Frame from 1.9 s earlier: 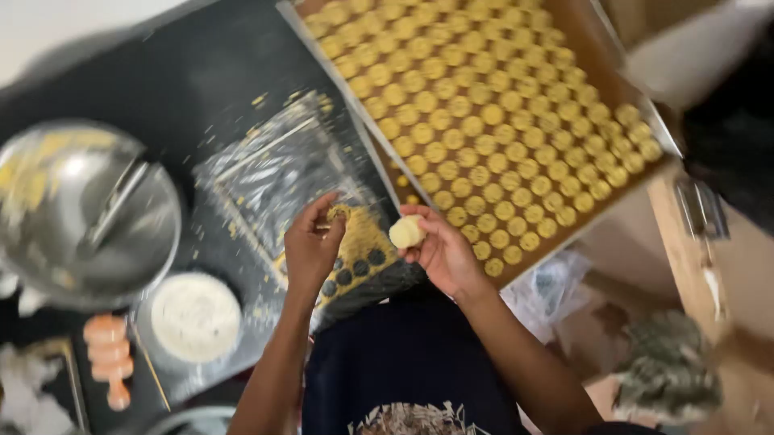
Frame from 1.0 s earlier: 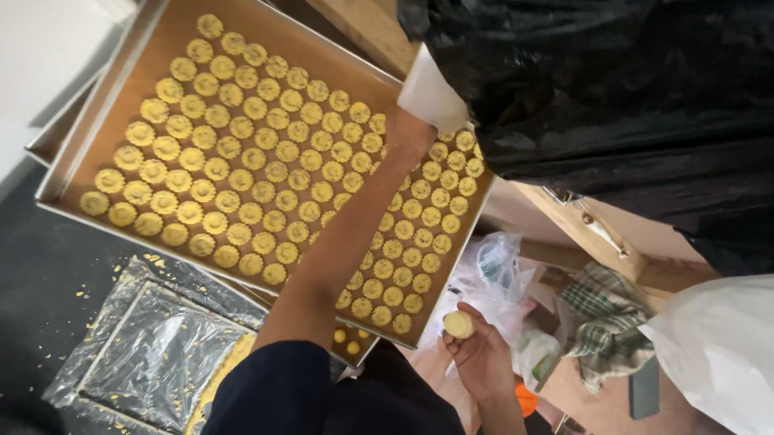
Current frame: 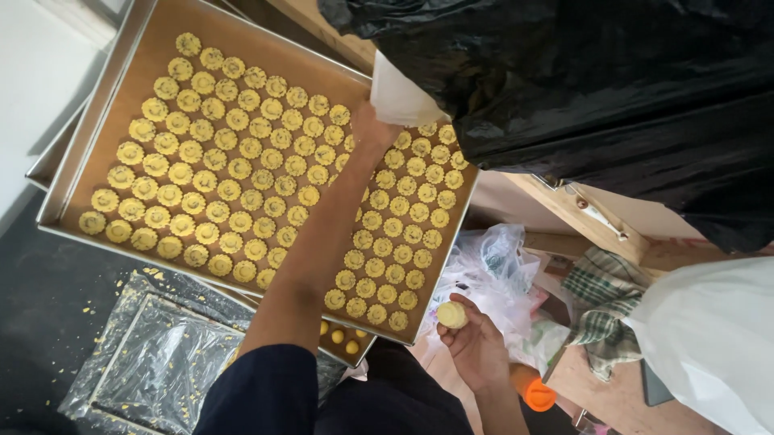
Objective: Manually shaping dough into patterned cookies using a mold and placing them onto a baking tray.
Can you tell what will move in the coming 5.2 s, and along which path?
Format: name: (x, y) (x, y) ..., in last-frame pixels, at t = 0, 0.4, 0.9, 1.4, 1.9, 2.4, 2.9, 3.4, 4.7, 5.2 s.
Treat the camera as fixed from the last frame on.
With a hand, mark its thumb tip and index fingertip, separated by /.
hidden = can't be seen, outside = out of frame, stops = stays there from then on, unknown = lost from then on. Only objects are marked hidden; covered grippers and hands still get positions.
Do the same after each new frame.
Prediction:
small cream cookie mold: (451, 315) (451, 315) (394, 311) (267, 426) (216, 426) outside outside outside (203, 433) (205, 430)
left hand: (405, 113)/(396, 101) (397, 113)/(389, 106) (362, 330)/(367, 312) outside/(256, 428) outside outside outside outside outside/(193, 432) (221, 434)/(195, 423)
right hand: (471, 310)/(452, 298) (470, 310)/(451, 298) (412, 295)/(390, 296) (265, 424)/(257, 406) (224, 433)/(200, 421) outside outside outside outside/(195, 428) outside/(195, 426)

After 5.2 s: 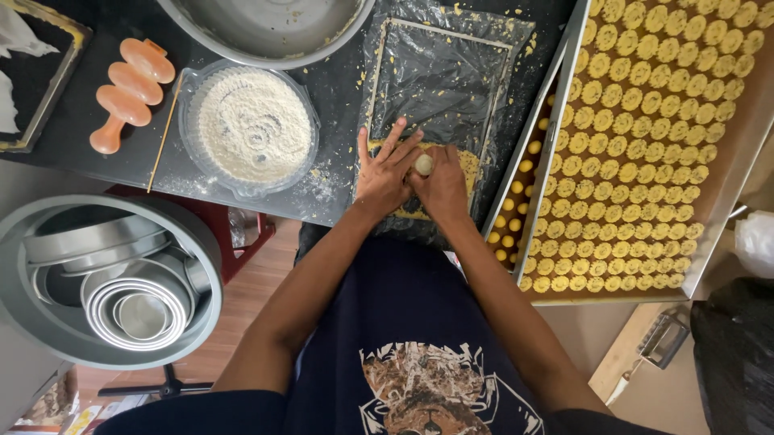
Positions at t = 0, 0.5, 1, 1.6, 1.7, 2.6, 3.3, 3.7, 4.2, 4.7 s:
small cream cookie mold: (423, 164) (421, 165) (422, 166) (424, 168) (427, 168) (450, 165) (464, 166) (490, 167) (520, 150) (532, 153)
round patterned yellow cookie: hidden hidden hidden hidden hidden hidden (459, 166) (484, 165) (509, 146) (518, 149)
left hand: (411, 176)/(423, 151) (420, 176)/(418, 154) (424, 178)/(421, 150) (425, 181)/(420, 156) (424, 181)/(419, 155) (409, 180)/(402, 139) (478, 194)/(472, 133) (503, 190)/(516, 144) (533, 174)/(551, 124) (538, 175)/(562, 123)
right hand: (414, 171)/(425, 154) (420, 168)/(422, 156) (420, 164)/(422, 158) (421, 172)/(434, 167) (420, 179)/(439, 164) (444, 171)/(459, 158) (485, 163)/(467, 148) (508, 173)/(493, 157) (531, 156)/(532, 158) (541, 157)/(542, 159)

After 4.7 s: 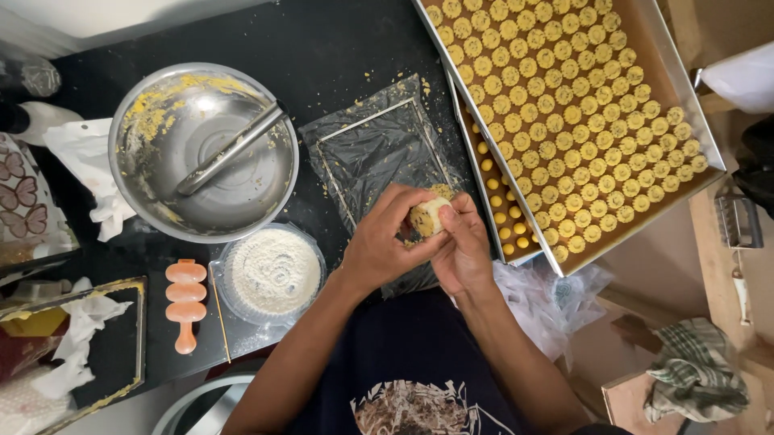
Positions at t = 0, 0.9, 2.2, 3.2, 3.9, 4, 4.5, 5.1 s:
small cream cookie mold: (434, 216) (445, 213) (438, 209) (432, 208) (429, 210) (428, 210) (424, 205) (420, 208)
round patterned yellow cookie: (421, 220) (426, 217) (419, 212) (415, 212) (412, 215) (410, 215) (407, 209) (402, 211)
left hand: (443, 236)/(431, 193) (451, 251)/(434, 179) (423, 231)/(417, 215) (419, 236)/(410, 199) (420, 238)/(410, 201) (423, 240)/(409, 192) (413, 229)/(404, 199) (406, 229)/(398, 205)
right hand: (448, 210)/(453, 207) (455, 211)/(461, 211) (442, 217)/(455, 212) (437, 213)/(440, 185) (437, 203)/(430, 188) (436, 208)/(434, 185) (428, 217)/(431, 184) (424, 222)/(428, 189)

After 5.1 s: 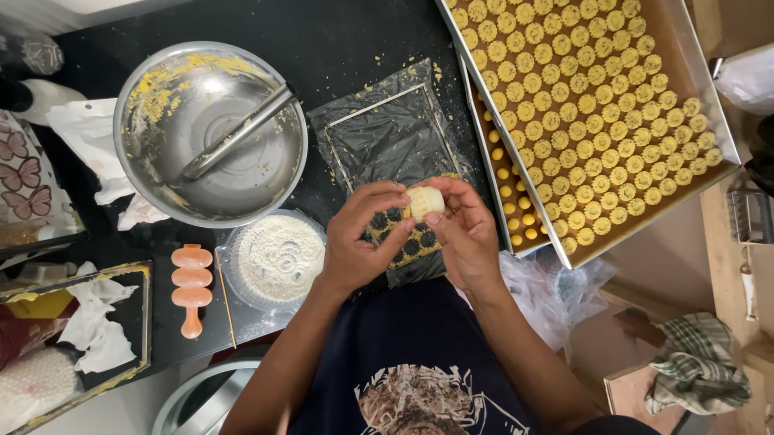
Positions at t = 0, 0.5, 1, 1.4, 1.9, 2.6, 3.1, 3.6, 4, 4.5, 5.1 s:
small cream cookie mold: (426, 203) (424, 202) (422, 203) (421, 203) (422, 204) (433, 207) (460, 228) (589, 265) (636, 314) (641, 309) (639, 301)
round patterned yellow cookie: (408, 205) (406, 204) (403, 205) (402, 204) (402, 207) (383, 203) (437, 223) (593, 204) (680, 112) hidden hidden
left hand: (411, 224)/(403, 200) (410, 225)/(404, 197) (409, 226)/(401, 196) (408, 224)/(398, 195) (409, 227)/(400, 194) (367, 208)/(375, 173) (408, 219)/(408, 196) (551, 197)/(553, 188) (641, 116)/(649, 101) (668, 92)/(665, 77) (663, 90)/(657, 80)
right hand: (429, 217)/(435, 184) (431, 205)/(425, 181) (426, 212)/(427, 182) (425, 211)/(428, 181) (425, 216)/(427, 182) (454, 203)/(437, 188) (482, 224)/(463, 212) (612, 275)/(595, 256) (656, 325)/(640, 306) (660, 320)/(645, 303) (657, 312)/(641, 295)

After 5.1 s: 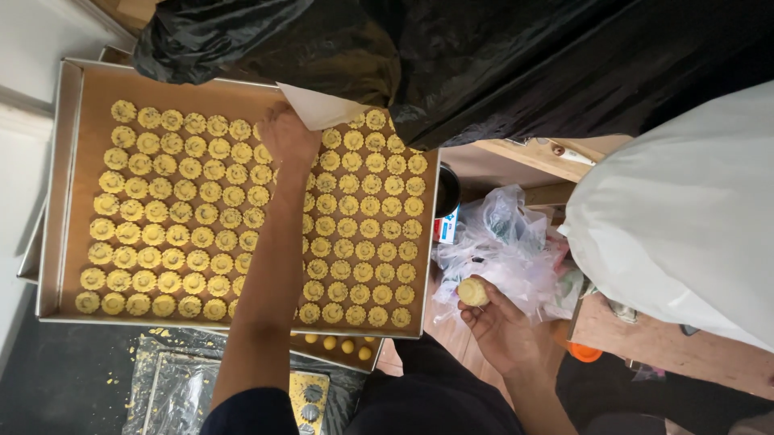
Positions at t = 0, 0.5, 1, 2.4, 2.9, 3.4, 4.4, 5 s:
small cream cookie mold: (474, 291) (468, 291) (466, 291) (293, 424) outside (296, 404) (291, 432) (296, 424)
left hand: (311, 117)/(301, 114) (320, 124)/(298, 117) (325, 130)/(302, 114) outside outside outside outside outside
right hand: (493, 288)/(474, 279) (485, 288)/(468, 279) (487, 286)/(468, 279) (296, 406)/(281, 413) outside (299, 412)/(282, 392) (309, 423)/(271, 434) (311, 430)/(283, 420)

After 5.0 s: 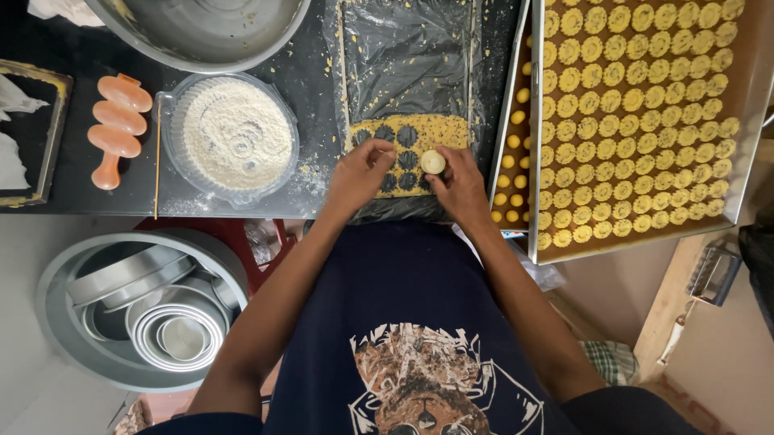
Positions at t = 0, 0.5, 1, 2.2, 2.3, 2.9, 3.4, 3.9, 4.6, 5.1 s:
small cream cookie mold: (433, 162) (434, 161) (435, 163) (436, 164) (436, 163) (434, 164) (430, 167) (455, 163) (531, 174) (538, 176)
round patterned yellow cookie: hidden hidden hidden hidden hidden hidden hidden (442, 164) (512, 176) (517, 179)
left hand: (391, 154)/(391, 148) (395, 158)/(392, 150) (392, 158)/(388, 149) (442, 164)/(431, 154) (442, 162)/(431, 155) (440, 165)/(429, 158) (433, 160)/(426, 155) (459, 197)/(448, 138) (530, 205)/(542, 154) (537, 205)/(547, 160)
right hand: (428, 178)/(437, 148) (425, 177)/(437, 148) (427, 173)/(442, 150) (428, 176)/(441, 160) (427, 177)/(443, 161) (426, 178)/(443, 159) (419, 177)/(438, 160) (469, 164)/(453, 150) (543, 173)/(537, 162) (549, 175)/(554, 171)

